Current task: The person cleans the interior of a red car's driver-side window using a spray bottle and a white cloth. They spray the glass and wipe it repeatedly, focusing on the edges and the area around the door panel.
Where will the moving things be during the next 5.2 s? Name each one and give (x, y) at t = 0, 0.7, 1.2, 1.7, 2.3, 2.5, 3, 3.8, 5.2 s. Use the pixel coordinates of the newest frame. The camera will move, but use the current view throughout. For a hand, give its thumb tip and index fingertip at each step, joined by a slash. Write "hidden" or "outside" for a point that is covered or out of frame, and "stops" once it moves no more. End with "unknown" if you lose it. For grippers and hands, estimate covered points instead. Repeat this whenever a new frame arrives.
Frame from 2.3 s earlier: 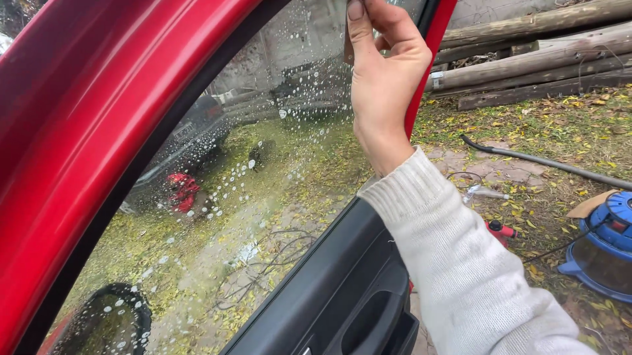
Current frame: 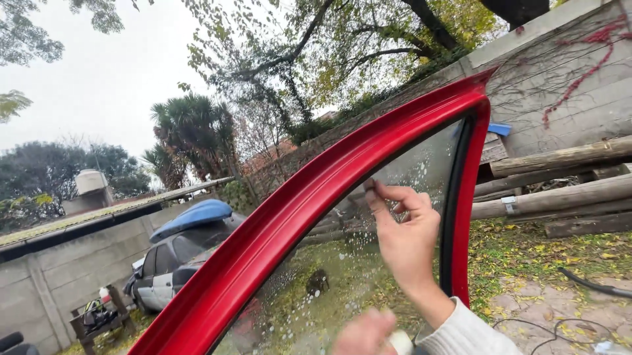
small metal razor blade: (367, 187) (320, 209) (347, 205) (309, 254) (302, 247) (261, 297) (249, 318) outside (247, 343)
right hand: (364, 197)/(367, 189) (343, 213)/(345, 210) (337, 228)/(336, 226) (325, 250)/(324, 252) (302, 263)/(307, 263) (271, 311)/(273, 311) (266, 309)/(271, 310) outside (280, 322)/(277, 333)

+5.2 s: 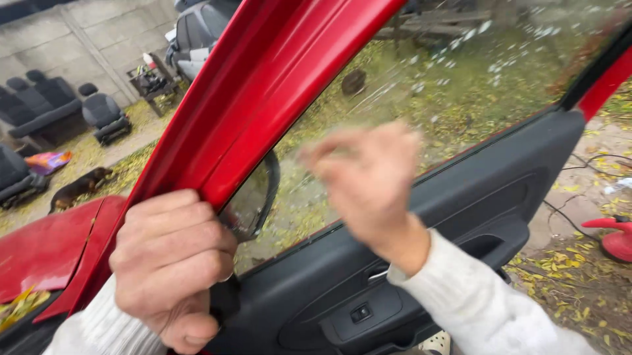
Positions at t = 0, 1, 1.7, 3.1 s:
small metal razor blade: (297, 156) outside (510, 4) (484, 43)
left hand: (211, 330)/(224, 262) (234, 276)/(229, 256) (230, 261)/(227, 265) (196, 272)/(203, 275)
right hand: (343, 137)/(339, 149) (487, 31)/(494, 30) (486, 35)/(493, 42) (466, 72)/(476, 70)

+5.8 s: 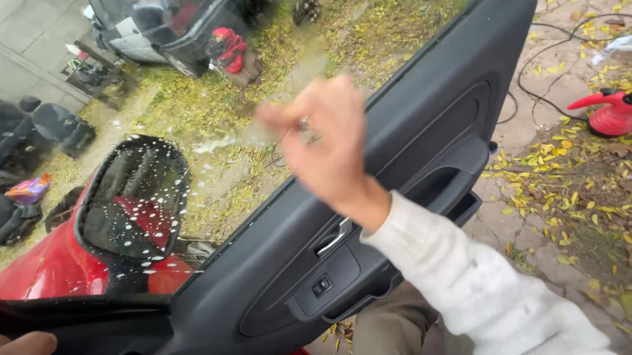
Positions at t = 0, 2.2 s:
small metal razor blade: (261, 115) (198, 92)
right hand: (261, 111)/(279, 125) (218, 96)/(222, 98)

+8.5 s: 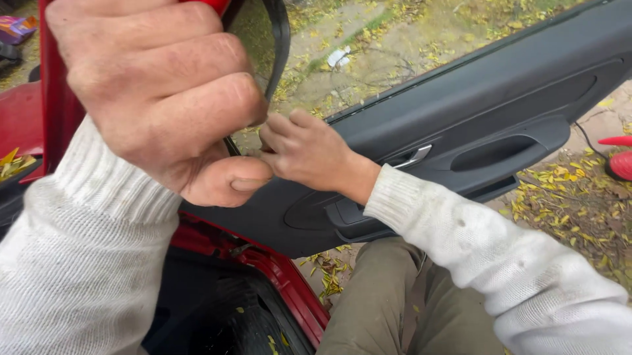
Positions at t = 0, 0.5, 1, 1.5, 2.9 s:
left hand: (273, 169)/(214, 105) (276, 173)/(230, 108) (276, 178)/(228, 111) (278, 177)/(223, 111) (486, 321)/(483, 318)
right hand: (273, 159)/(273, 153) (289, 146)/(280, 139) (293, 138)/(282, 131) (285, 155)/(272, 144) (523, 315)/(518, 299)

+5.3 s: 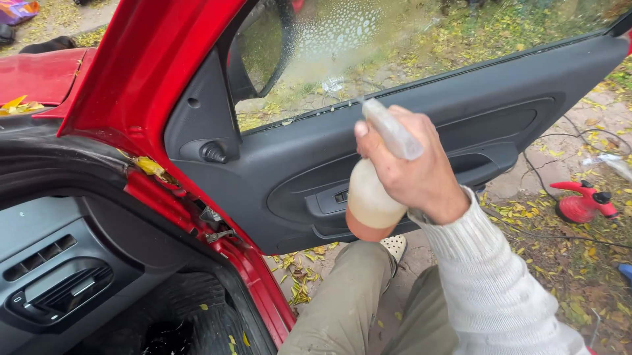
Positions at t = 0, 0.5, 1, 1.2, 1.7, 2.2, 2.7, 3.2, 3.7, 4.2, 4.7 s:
translucent spray bottle with orange base: (378, 182) (407, 263) (415, 276) (404, 283) (409, 259) (427, 244) (442, 238) (438, 232) (432, 233) (436, 234) (434, 241)
right hand: (358, 128)/(368, 144) (402, 245)/(406, 245) (412, 270)/(414, 269) (390, 278)/(394, 277) (416, 235)/(411, 240) (439, 212)/(434, 222) (457, 200)/(449, 211) (458, 195)/(449, 202) (452, 196)/(444, 205) (458, 196)/(451, 207) (463, 206)/(455, 215)

